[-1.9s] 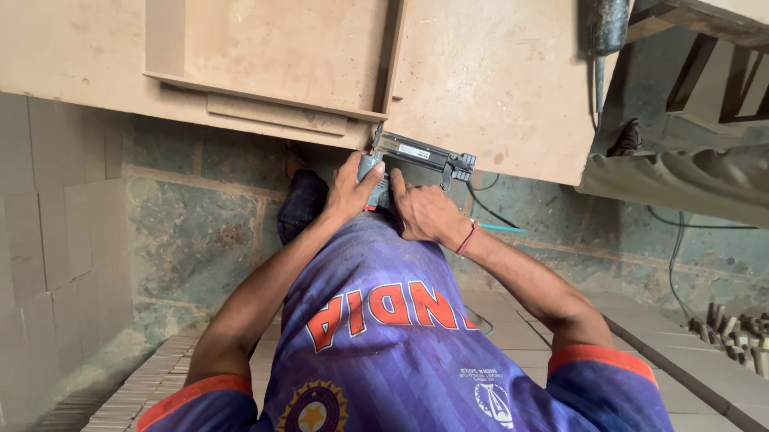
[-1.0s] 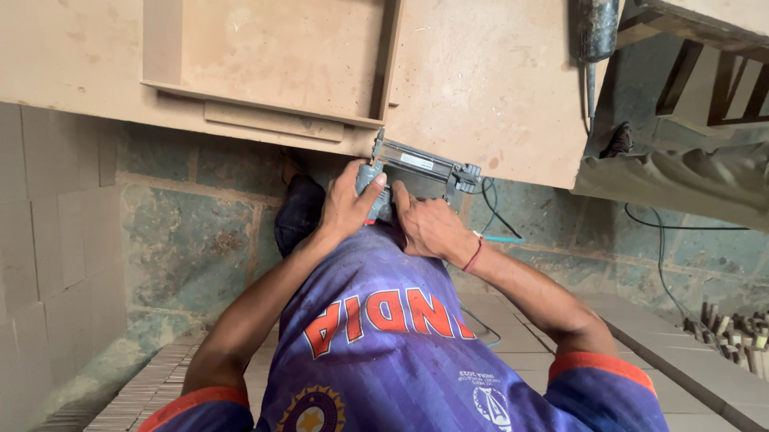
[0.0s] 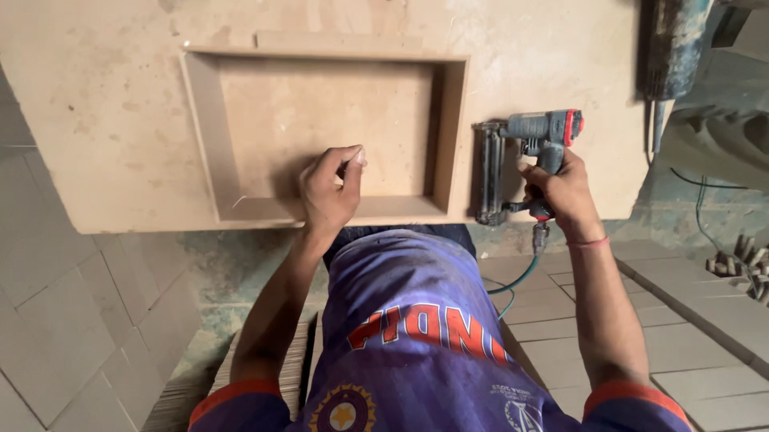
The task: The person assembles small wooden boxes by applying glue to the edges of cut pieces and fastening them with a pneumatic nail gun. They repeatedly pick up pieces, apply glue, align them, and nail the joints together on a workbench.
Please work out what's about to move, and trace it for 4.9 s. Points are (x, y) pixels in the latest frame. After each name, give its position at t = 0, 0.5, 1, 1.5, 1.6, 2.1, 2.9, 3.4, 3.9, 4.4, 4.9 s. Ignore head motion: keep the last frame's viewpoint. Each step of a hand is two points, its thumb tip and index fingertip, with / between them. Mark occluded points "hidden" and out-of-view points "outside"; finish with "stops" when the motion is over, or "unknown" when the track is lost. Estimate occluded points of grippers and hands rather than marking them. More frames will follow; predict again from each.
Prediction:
grey and red pneumatic nail gun: (529, 154) (499, 127) (489, 118) (485, 123) (484, 123) (492, 113) (485, 120) (488, 121) (493, 114) (498, 118) (515, 81)
left hand: (358, 153)/(358, 146) (459, 88)/(429, 47) (451, 79)/(434, 62) (452, 86)/(436, 72) (452, 86)/(437, 73) (455, 81)/(437, 71) (450, 83)/(434, 71) (457, 81)/(433, 50) (454, 85)/(430, 55) (456, 82)/(431, 54) (457, 96)/(432, 60)
right hand: (521, 165)/(528, 159) (501, 135)/(498, 132) (496, 130)/(489, 121) (494, 140)/(486, 129) (494, 140)/(486, 130) (496, 130)/(491, 119) (495, 141)/(487, 127) (496, 142)/(490, 128) (499, 134)/(494, 120) (504, 139)/(497, 124) (523, 102)/(513, 90)

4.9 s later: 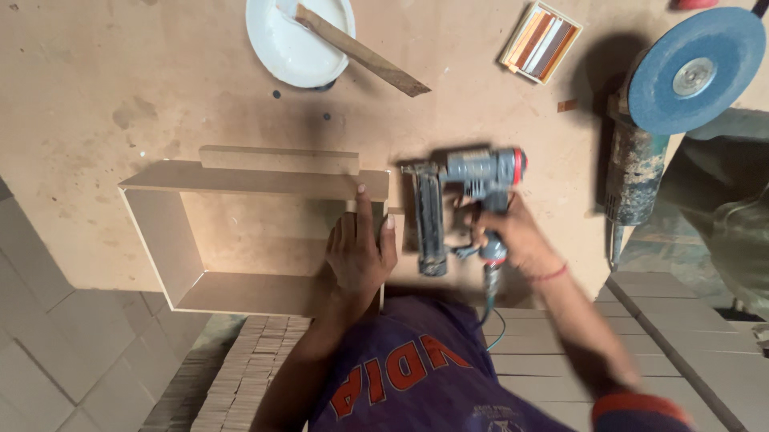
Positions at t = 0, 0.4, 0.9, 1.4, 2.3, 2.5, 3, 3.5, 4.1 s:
grey and red pneumatic nail gun: (469, 194) (460, 129) (452, 119) (462, 125) (465, 118) (453, 112) (401, 135) (32, 114) (180, 96)
flat wooden glue stick: (359, 50) (359, 50) (359, 50) (359, 50) (267, 38) (192, 109) stops
left hand: (388, 222)/(360, 186) (407, 231)/(373, 188) (407, 231)/(374, 188) (406, 231)/(374, 190) (405, 228)/(368, 181) (338, 214)/(290, 176) (140, 152)/(99, 112) (140, 173)/(101, 131) (120, 181)/(101, 155)
right hand: (472, 221)/(464, 203) (470, 136)/(462, 127) (466, 121)/(459, 117) (478, 131)/(473, 128) (472, 138)/(473, 133) (467, 139)/(477, 136) (394, 192)/(405, 198) (38, 141)/(54, 130) (180, 107)/(194, 105)

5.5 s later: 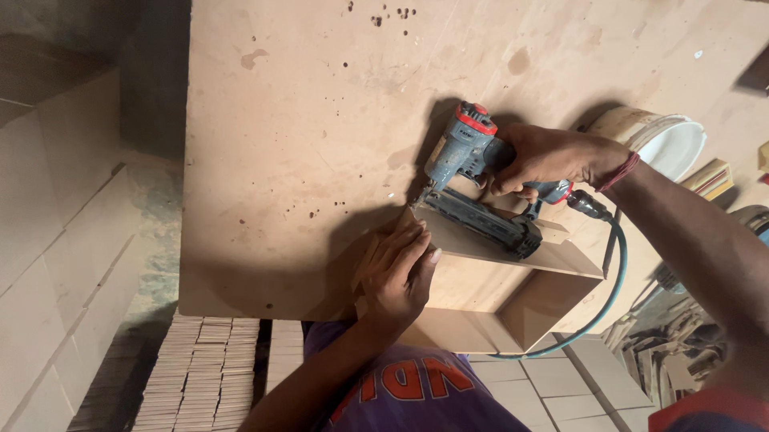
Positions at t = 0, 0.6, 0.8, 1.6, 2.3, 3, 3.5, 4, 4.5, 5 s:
grey and red pneumatic nail gun: (483, 178) (482, 178) (483, 178) (487, 180) (497, 182) (500, 193) (499, 195) (508, 216) (427, 259) (375, 247)
left hand: (434, 251)/(426, 234) (434, 251)/(426, 233) (434, 253)/(426, 235) (425, 258)/(431, 245) (420, 259)/(421, 240) (398, 255)/(384, 225) (396, 254)/(381, 224) (404, 230)/(401, 213) (362, 203)/(358, 190) (332, 177)/(331, 170)
right hand: (492, 192)/(494, 183) (492, 195)/(497, 187) (494, 196)/(498, 190) (502, 194)/(517, 189) (515, 207)/(527, 204) (520, 217)/(512, 210) (520, 218)/(517, 214) (526, 250)/(528, 246) (431, 294)/(423, 242) (383, 272)/(373, 228)

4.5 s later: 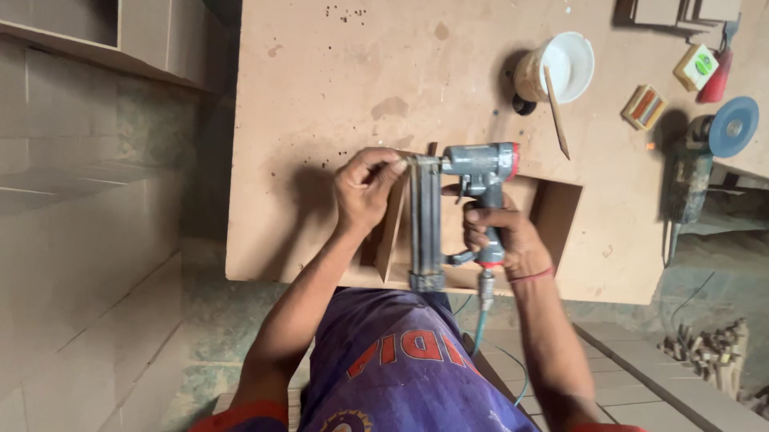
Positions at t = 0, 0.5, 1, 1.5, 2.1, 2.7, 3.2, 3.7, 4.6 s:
grey and red pneumatic nail gun: (460, 198) (420, 211) (412, 215) (386, 201) (360, 200) (310, 184) (342, 153) (342, 150) (344, 147)
left hand: (399, 165)/(394, 159) (374, 169)/(372, 167) (364, 163)/(362, 155) (341, 146)/(342, 143) (280, 132)/(274, 132) (246, 136)/(242, 84) (297, 134)/(330, 113) (300, 132)/(330, 109) (303, 124)/(327, 110)
right hand: (474, 220)/(453, 192) (433, 223)/(414, 202) (421, 226)/(403, 207) (387, 214)/(389, 209) (363, 210)/(359, 194) (281, 205)/(328, 167) (303, 164)/(341, 158) (303, 160)/(338, 158) (299, 164)/(346, 151)

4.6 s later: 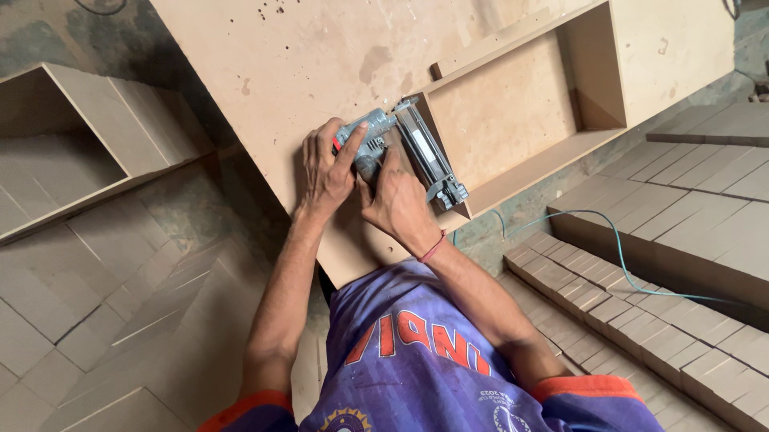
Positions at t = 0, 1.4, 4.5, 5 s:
grey and red pneumatic nail gun: (393, 146) (494, 246) (507, 239) (511, 240)
left hand: (345, 148)/(362, 123) (442, 213)/(458, 181) unknown
right hand: (363, 184)/(395, 148) (496, 281)/(526, 233) (505, 248)/(500, 241) (508, 250)/(504, 243)

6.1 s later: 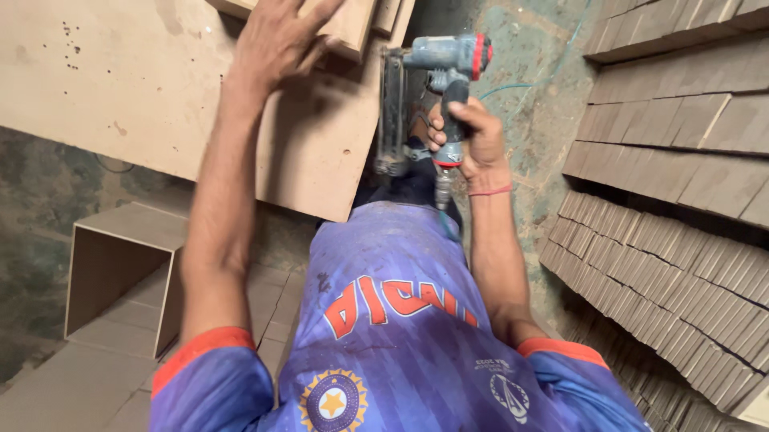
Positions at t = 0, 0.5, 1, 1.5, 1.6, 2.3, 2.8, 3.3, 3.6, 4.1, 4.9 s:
grey and red pneumatic nail gun: (430, 90) (354, 120) (348, 121) (352, 122) (350, 120) (344, 122) (341, 120) (339, 124) (413, 136) outside outside
left hand: (329, 38)/outside (334, 114)/(314, 88) (328, 103)/(315, 93) (328, 105)/(317, 95) (327, 105)/(317, 95) (318, 107)/(308, 92) (310, 105)/(300, 89) (305, 102)/(302, 91) (293, 99)/(295, 86) (285, 80)/(275, 65) (322, 105)/(293, 95)
right hand: (449, 107)/(427, 99) (336, 165)/(358, 119) (332, 161)/(355, 122) (334, 162)/(355, 129) (333, 162)/(356, 126) (329, 169)/(351, 119) (326, 171)/(346, 115) (333, 175)/(356, 115) (436, 159)/(465, 101) outside outside

